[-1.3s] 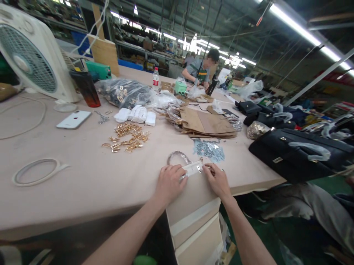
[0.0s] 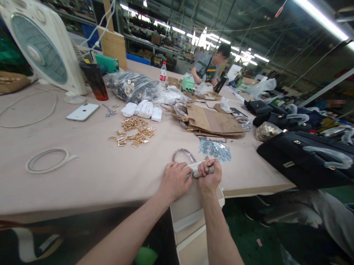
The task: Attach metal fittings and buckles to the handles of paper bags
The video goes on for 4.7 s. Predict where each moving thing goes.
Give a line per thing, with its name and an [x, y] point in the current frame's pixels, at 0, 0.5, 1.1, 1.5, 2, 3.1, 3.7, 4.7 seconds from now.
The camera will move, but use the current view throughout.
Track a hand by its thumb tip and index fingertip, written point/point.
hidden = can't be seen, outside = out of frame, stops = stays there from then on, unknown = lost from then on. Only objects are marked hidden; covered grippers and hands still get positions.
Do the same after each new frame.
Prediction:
small white cylindrical tool: [204, 172] [201, 172] [196, 169] [198, 171] [211, 172] [196, 164] [203, 171] [194, 171]
right hand: [216, 160]/[209, 167] [212, 162]/[206, 170] [200, 156]/[197, 166] [208, 160]/[203, 167] [226, 162]/[223, 167] [199, 149]/[197, 158] [212, 158]/[207, 167] [203, 157]/[201, 169]

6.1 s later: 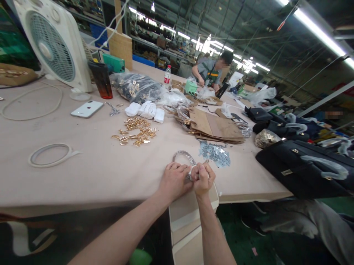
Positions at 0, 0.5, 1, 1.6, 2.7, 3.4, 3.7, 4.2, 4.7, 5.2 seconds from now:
small white cylindrical tool: [195, 176] [193, 174] [191, 172] [197, 172] hidden [194, 176] [187, 186] [182, 190] [179, 192] [174, 178]
left hand: [193, 182]/[194, 171] [190, 181]/[191, 175] [193, 185]/[191, 173] [193, 184]/[192, 172] [192, 183]/[192, 174] [178, 191]/[179, 171] [176, 190]/[179, 172] [173, 181]/[178, 172] [172, 179]/[178, 170] [172, 182]/[175, 181]
right hand: [202, 166]/[199, 176] [192, 164]/[190, 173] [195, 151]/[193, 161] [205, 159]/[200, 167] [200, 166]/[198, 178] [202, 166]/[197, 176] [201, 176]/[195, 186] [193, 181]/[186, 191] [186, 186]/[180, 192] [178, 171]/[174, 180]

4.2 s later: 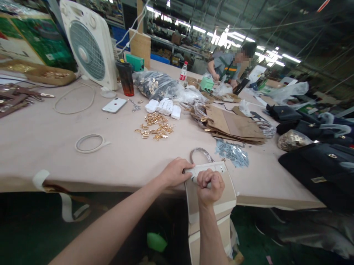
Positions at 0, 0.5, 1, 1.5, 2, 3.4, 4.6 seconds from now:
small white cylindrical tool: [203, 183] [201, 184] [195, 172] [207, 172] hidden [208, 174] [200, 175]
left hand: [192, 175]/[196, 167] [191, 173]/[196, 165] [191, 175]/[193, 175] [196, 185]/[195, 167] [194, 182]/[189, 174] [199, 187]/[199, 167] [199, 186]/[195, 171]
right hand: [215, 176]/[207, 184] [208, 179]/[201, 185] [199, 165]/[194, 173] [218, 160]/[210, 167] unknown

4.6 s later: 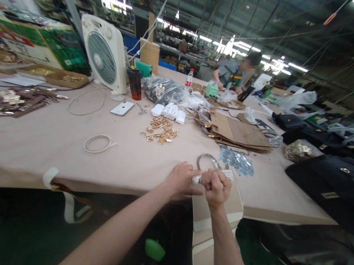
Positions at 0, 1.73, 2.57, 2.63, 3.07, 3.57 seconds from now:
beige bag panel with handle: [216, 219] [218, 221] [220, 223] stops
small white cylindrical tool: [204, 181] [259, 185] stops
left hand: [202, 192]/[199, 177] [205, 195]/[203, 171] [202, 181]/[204, 169] [202, 179]/[203, 169] [202, 178]/[203, 171] [201, 178]/[203, 173]
right hand: [210, 172]/[208, 184] [290, 187]/[288, 188] [207, 176]/[204, 173] [207, 175]/[204, 173] [207, 176]/[204, 173] [210, 178]/[207, 176]

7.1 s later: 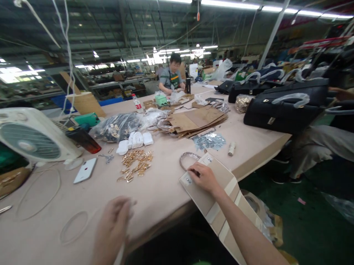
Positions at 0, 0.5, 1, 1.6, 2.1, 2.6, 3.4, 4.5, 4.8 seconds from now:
wide tape roll with long loose strip: [120, 255] [172, 246] [168, 262] [172, 255] [173, 250] [173, 252] [174, 249] [179, 240] [179, 243]
left hand: [135, 199]/[131, 197] [186, 178]/[187, 173] [186, 186]/[184, 168] [189, 182]/[191, 182] [187, 183]/[189, 186] [186, 182]/[190, 185] [186, 183]/[188, 186] [186, 177]/[190, 180] [187, 177]/[190, 180]
right hand: [191, 172]/[188, 173] [190, 171]/[188, 172] [188, 179]/[185, 178] [191, 178]/[191, 179] [190, 180]/[186, 174] [189, 180]/[188, 181] [189, 180]/[189, 181] [210, 161]/[209, 153] [214, 155]/[214, 156]

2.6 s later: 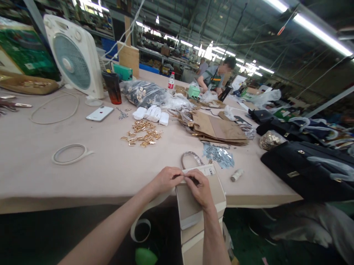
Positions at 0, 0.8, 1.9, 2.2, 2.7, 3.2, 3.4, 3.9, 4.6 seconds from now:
wide tape roll with long loose strip: [141, 230] [142, 228] [151, 224] [150, 226] stops
left hand: [182, 178]/[184, 182] [182, 178]/[182, 182] [186, 174]/[187, 178] [186, 174]/[186, 178] [186, 174]/[186, 178] [186, 174]/[186, 178] [185, 174]/[187, 177] [186, 173]/[186, 178] [185, 175]/[188, 175]
right hand: [187, 178]/[185, 178] [187, 178]/[185, 179] [216, 173]/[217, 166] [223, 171]/[221, 172] [214, 170]/[213, 172] [213, 169]/[212, 172] [213, 170]/[211, 171] [210, 171]/[209, 164] [210, 171]/[209, 167]

